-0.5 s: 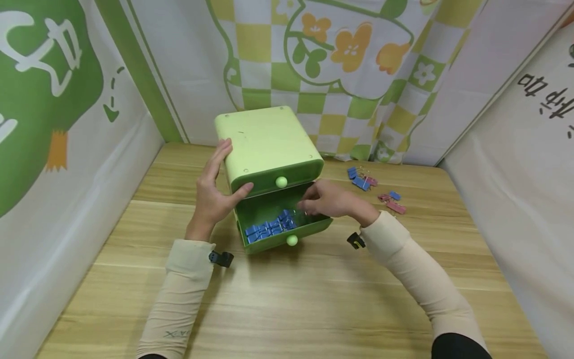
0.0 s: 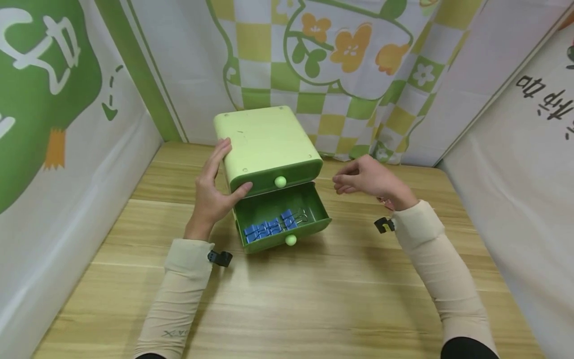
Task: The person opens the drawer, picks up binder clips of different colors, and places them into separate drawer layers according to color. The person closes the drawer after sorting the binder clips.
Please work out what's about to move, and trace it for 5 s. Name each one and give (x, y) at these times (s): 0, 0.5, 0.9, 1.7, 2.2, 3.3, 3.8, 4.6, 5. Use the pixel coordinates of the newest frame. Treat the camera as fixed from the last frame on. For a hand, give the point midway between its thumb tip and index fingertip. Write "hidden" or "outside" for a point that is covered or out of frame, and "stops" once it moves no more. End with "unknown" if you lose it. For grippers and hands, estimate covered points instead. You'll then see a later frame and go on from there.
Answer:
large blue binder clip: (361, 183) (361, 183) (361, 183) (356, 187) (348, 194) (333, 182) (329, 188) (305, 205) (295, 210)
right hand: (325, 181) (352, 167) (357, 167) (348, 177) (343, 184) (334, 174) (332, 179) (304, 195) (295, 200)

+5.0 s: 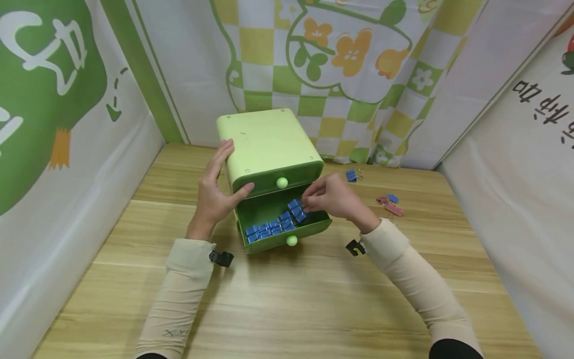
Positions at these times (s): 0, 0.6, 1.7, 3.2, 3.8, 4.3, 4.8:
blue binder clip: (352, 177) (352, 177) (352, 177) (349, 178) (340, 187) (326, 198) (312, 206)
right hand: (296, 201) (306, 198) (356, 171) (347, 174) (339, 182) (323, 191) (303, 199)

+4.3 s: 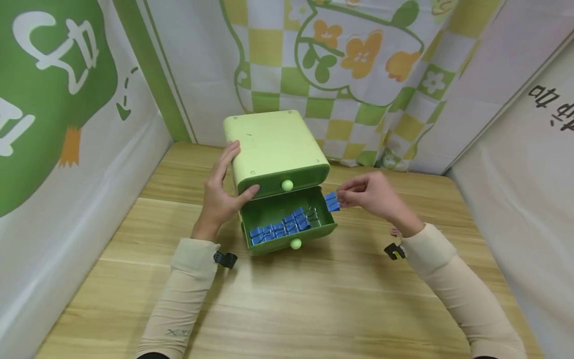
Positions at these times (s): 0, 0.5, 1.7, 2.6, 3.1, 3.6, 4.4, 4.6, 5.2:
blue binder clip: (332, 201) (317, 210) (311, 219) stops
small blue binder clip: (400, 203) (400, 203) (400, 203) (400, 203) (400, 203) (398, 201) (394, 192) (389, 187) (353, 196)
right hand: (330, 194) (309, 202) (329, 194) (386, 187) (391, 199) (390, 201) (386, 192) (383, 186) (350, 195)

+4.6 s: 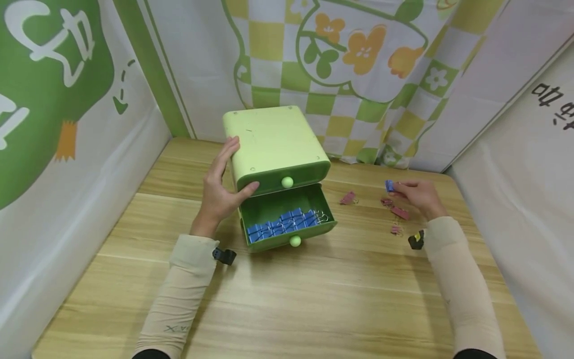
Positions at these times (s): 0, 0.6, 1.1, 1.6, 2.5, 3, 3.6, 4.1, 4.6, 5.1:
green middle drawer with round knob: (289, 221) (289, 221) (289, 221) (289, 221) (289, 221) (289, 220) (286, 214) (284, 207) (283, 202) (281, 200)
small blue binder clip: (390, 185) (354, 194) (331, 200) (311, 202) (311, 202) (311, 202) (311, 202) hidden hidden hidden
right hand: (383, 184) (350, 193) (327, 197) (317, 196) (294, 249) (289, 249) (285, 236) (279, 221) (277, 212) (276, 208)

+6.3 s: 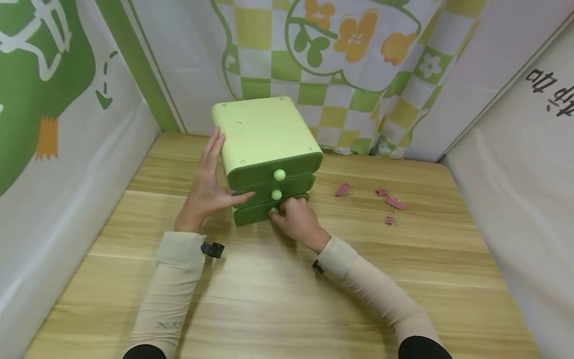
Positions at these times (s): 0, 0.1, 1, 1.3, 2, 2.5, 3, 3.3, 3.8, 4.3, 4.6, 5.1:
green bottom drawer with round knob: (271, 210) (271, 211) (278, 224) stops
pink binder clip: (343, 189) (343, 189) (343, 189) (343, 189) (343, 189) (343, 189) (342, 192) (342, 189) (340, 192) (334, 194) (325, 202) (298, 218)
right hand: (271, 218) (271, 219) (280, 245) (281, 252) (320, 225) (347, 191) (339, 192) (339, 194) (342, 185) (338, 183) (329, 190) (303, 206)

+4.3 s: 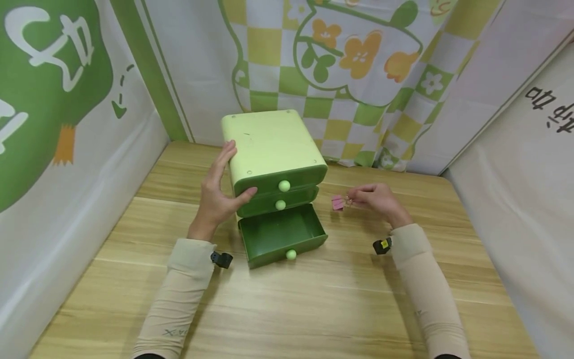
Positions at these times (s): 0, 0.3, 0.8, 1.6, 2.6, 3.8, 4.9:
pink binder clip: (338, 203) (329, 211) (303, 226) (259, 249) stops
small pink binder clip: (394, 230) (394, 230) (394, 230) (394, 230) (394, 230) (393, 231) (326, 217)
right hand: (342, 193) (333, 200) (307, 214) (260, 240) (321, 215) (386, 230) (322, 215)

